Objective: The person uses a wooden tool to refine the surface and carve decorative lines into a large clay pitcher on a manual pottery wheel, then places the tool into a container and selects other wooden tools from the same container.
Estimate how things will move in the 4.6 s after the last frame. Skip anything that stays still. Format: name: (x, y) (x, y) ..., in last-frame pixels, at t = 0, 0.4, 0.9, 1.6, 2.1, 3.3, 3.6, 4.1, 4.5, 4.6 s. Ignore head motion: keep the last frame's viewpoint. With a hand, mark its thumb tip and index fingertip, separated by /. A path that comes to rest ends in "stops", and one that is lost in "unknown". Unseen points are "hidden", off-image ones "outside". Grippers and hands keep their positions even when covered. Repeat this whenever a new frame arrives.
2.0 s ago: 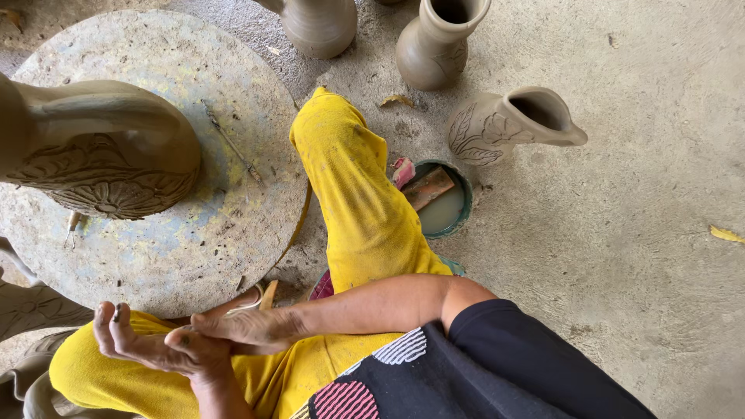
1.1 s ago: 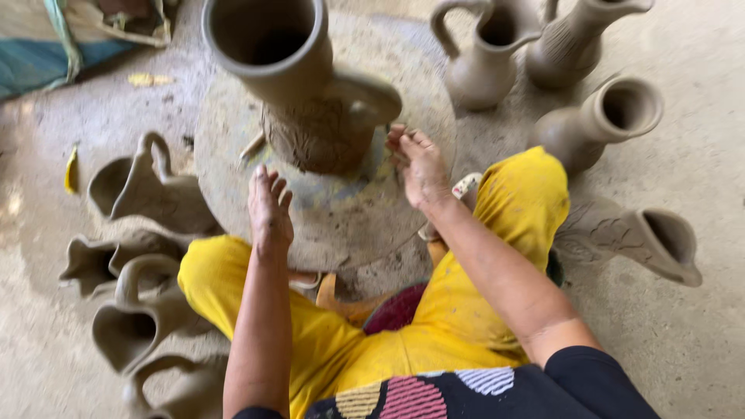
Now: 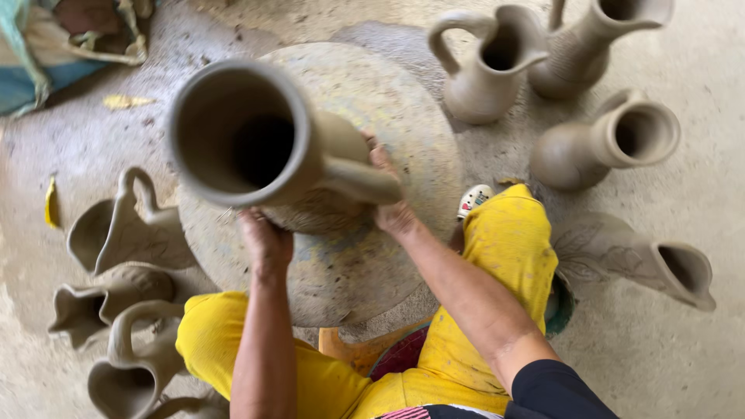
carved clay jug with round rim: (279, 163) (327, 152) (603, 144) outside outside outside (709, 357) (716, 407) stops
left hand: (234, 198)/(269, 181) (225, 209)/(272, 168) (502, 203)/(491, 125) (667, 299)/(629, 288) (649, 295)/(616, 298) (633, 304)/(591, 303) (647, 317)/(610, 309) (556, 211)/(531, 221) (398, 162)/(398, 153) (442, 168)/(442, 157)
right hand: (373, 159)/(360, 148) (413, 166)/(392, 142) (710, 208)/(683, 151) outside (704, 377)/(698, 371) (633, 343)/(629, 332) (607, 361)/(603, 349) (530, 417)/(517, 410) (587, 294)/(577, 279) (556, 223)/(546, 211)

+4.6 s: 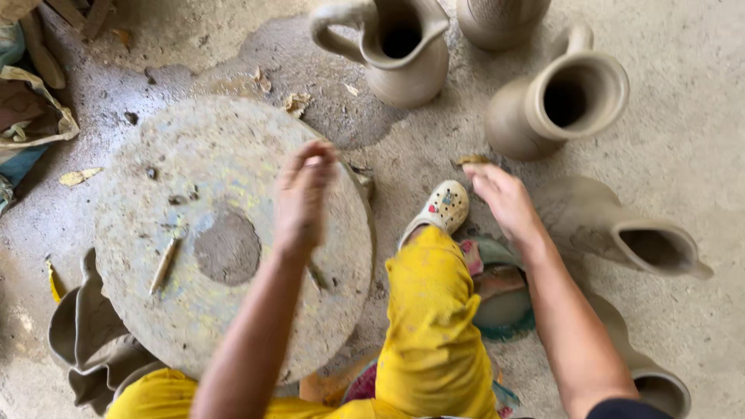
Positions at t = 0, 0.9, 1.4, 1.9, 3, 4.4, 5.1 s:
large smooth clay pitcher with spout: (402, 52) (401, 29) outside (212, 206) (210, 218) stops
round pottery wheel: (231, 242) (231, 242) (231, 242) (231, 242) (231, 242) (231, 242) (251, 216)
left hand: (319, 166)/(321, 152) (358, 81)/(383, 57) (271, 23)/outside (149, 180)/(149, 172) (142, 292)/(131, 274) (302, 290)/(258, 298) (288, 287)/(244, 291)
right hand: (475, 179)/(466, 167) (454, 12)/(433, 19) outside (338, 106)/(218, 82) (341, 196)/(353, 151) (517, 16)/(523, 23) (342, 154)/(337, 144)

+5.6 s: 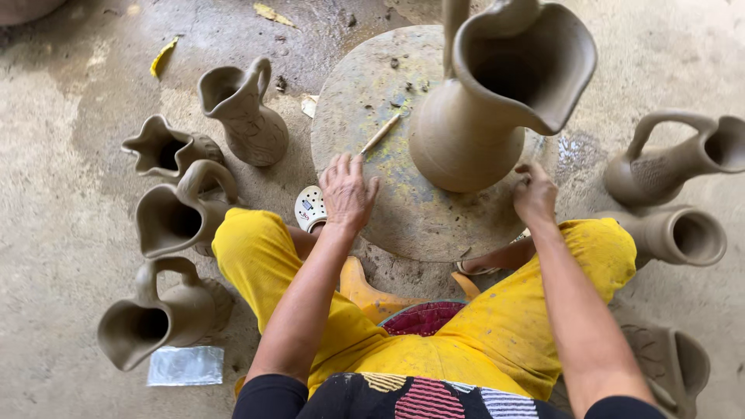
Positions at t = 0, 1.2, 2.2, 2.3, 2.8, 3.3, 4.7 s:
round pottery wheel: (433, 145) (437, 139) (432, 138) (433, 140) (425, 135) (417, 136) (421, 141)
left hand: (379, 182)/(359, 160) (360, 180)/(351, 182) (357, 184)/(346, 162) (360, 188)/(356, 165) (388, 185)/(389, 164) (390, 187)/(393, 179) (406, 190)/(408, 185)
right hand: (520, 181)/(517, 169) (524, 174)/(532, 160) (500, 168)/(513, 150) (501, 166)/(513, 151) (519, 176)/(532, 157) (507, 175)/(519, 156) (508, 182)/(521, 163)

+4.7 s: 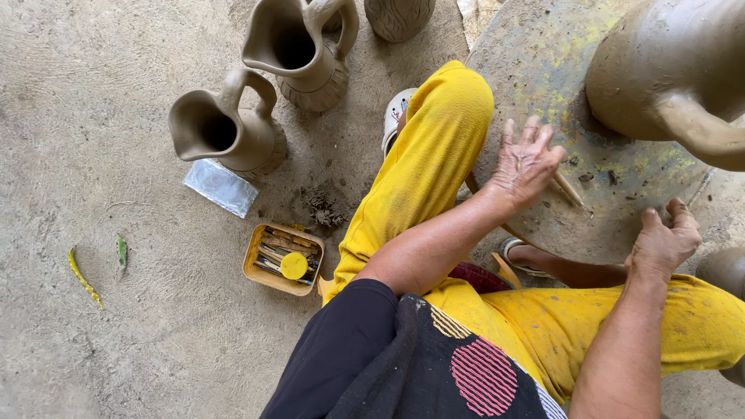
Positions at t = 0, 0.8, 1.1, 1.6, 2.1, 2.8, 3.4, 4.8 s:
large smooth clay pitcher with spout: (669, 76) (669, 76) (669, 76) (669, 76) (669, 76) (669, 76) (669, 76) (724, 105)
round pottery wheel: (605, 116) (664, 148) (642, 130) (699, 170) (678, 184) (682, 160) (669, 149) (669, 149)
thin dark carving tool: (702, 189) (702, 189) (702, 189) (702, 189) (702, 189) (702, 189) (702, 189) (744, 149)
left hand: (539, 162)/(544, 159) (583, 144)/(573, 90) (617, 80)/(598, 47) (598, 57)/(586, 46) (614, 89)/(590, 85) (622, 120)/(609, 62) (537, 94)/(534, 88) (643, 90)/(606, 65)
right hand: (647, 209)/(675, 197) (664, 217)/(702, 209) (651, 227)/(679, 205) (672, 214)/(703, 204) (682, 218)/(703, 207) (645, 216)/(675, 211) (744, 253)/outside outside

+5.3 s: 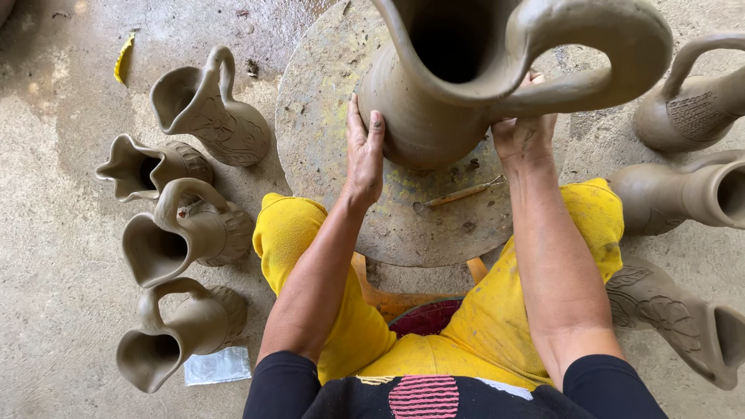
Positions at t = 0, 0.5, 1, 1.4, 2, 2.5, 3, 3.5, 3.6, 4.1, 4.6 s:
light wooden loop tool: (458, 194) (458, 194) (448, 194) (435, 211) (182, 363) (293, 394) hidden hidden hidden hidden hidden
thin dark carving tool: (444, 129) (372, 191) (292, 260) (353, 260) (106, 395) (267, 374) hidden hidden hidden hidden hidden
pointed clay-crusted wooden carving tool: hidden hidden hidden hidden hidden hidden hidden (337, 372) (353, 353) (386, 329) (413, 339)
left hand: (375, 113)/(352, 95) (335, 129)/(310, 112) (332, 246)/(356, 244) (395, 266)/(391, 243) (158, 366)/(177, 350) (281, 371)/(288, 367) (214, 392)/(230, 371) (293, 348)/(349, 306) (321, 337)/(370, 299) (353, 320)/(362, 289) (399, 311)/(389, 296)
right hand: (516, 74)/(513, 70) (578, 134)/(569, 133) (453, 216)/(454, 202) (457, 205)/(460, 200) (500, 229)/(502, 215) (494, 218)/(494, 208) (469, 243)/(464, 237) (408, 361)/(393, 357) (414, 368)/(401, 359) (425, 375)/(415, 351) (416, 350)/(400, 341)

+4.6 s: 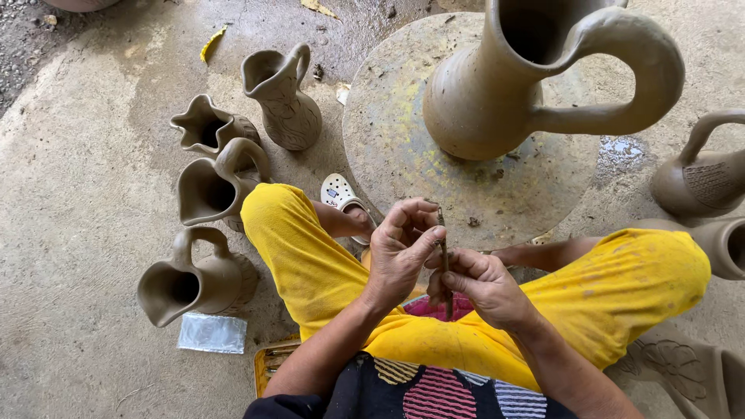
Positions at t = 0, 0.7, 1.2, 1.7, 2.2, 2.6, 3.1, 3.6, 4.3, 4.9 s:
round pottery wheel: (471, 134) (465, 134) (466, 127) (459, 133) (458, 131) (463, 130) (459, 132) stops
pointed clay-crusted wooden carving tool: (445, 263) (505, 186) (503, 167) (532, 201) (539, 150) (536, 148) (537, 149) (536, 152) (536, 143) (535, 144)
left hand: (440, 231)/(434, 217) (399, 206)/(392, 166) (413, 215)/(408, 187) (376, 187)/(359, 143) (378, 188)/(360, 145) (370, 181)/(366, 151) (362, 165)/(354, 149) (349, 146)/(335, 149) (342, 164)/(344, 170) (356, 184)/(361, 194)
right hand: (443, 277)/(429, 271) (503, 188)/(507, 150) (504, 171)/(509, 147) (528, 176)/(529, 151) (539, 144)/(537, 129) (539, 135)/(537, 121) (540, 134)/(537, 120) (536, 136)/(533, 121) (535, 138)/(532, 123) (533, 140)/(530, 125)

